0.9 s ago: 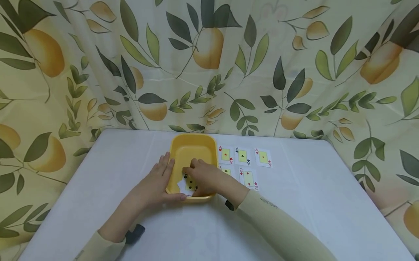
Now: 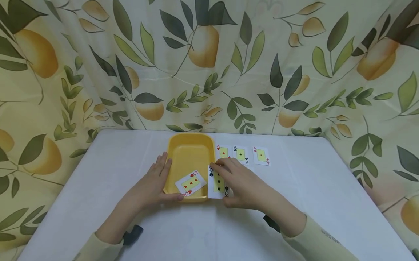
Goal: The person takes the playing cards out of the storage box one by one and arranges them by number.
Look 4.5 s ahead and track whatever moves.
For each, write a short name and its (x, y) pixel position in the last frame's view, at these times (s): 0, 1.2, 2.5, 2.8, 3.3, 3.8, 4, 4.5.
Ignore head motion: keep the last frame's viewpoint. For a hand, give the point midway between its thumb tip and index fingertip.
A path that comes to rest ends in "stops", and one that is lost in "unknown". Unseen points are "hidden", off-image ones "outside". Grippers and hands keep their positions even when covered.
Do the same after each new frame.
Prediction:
ten of spades playing card: (219, 182) (228, 203) stops
ten of hearts playing card: (191, 183) (191, 183) (188, 184) (188, 183) (187, 178) (198, 166) (210, 167) (238, 183)
right hand: (223, 182) (232, 202) (191, 184) (189, 184) (186, 184) (200, 168) (212, 168) (236, 182)

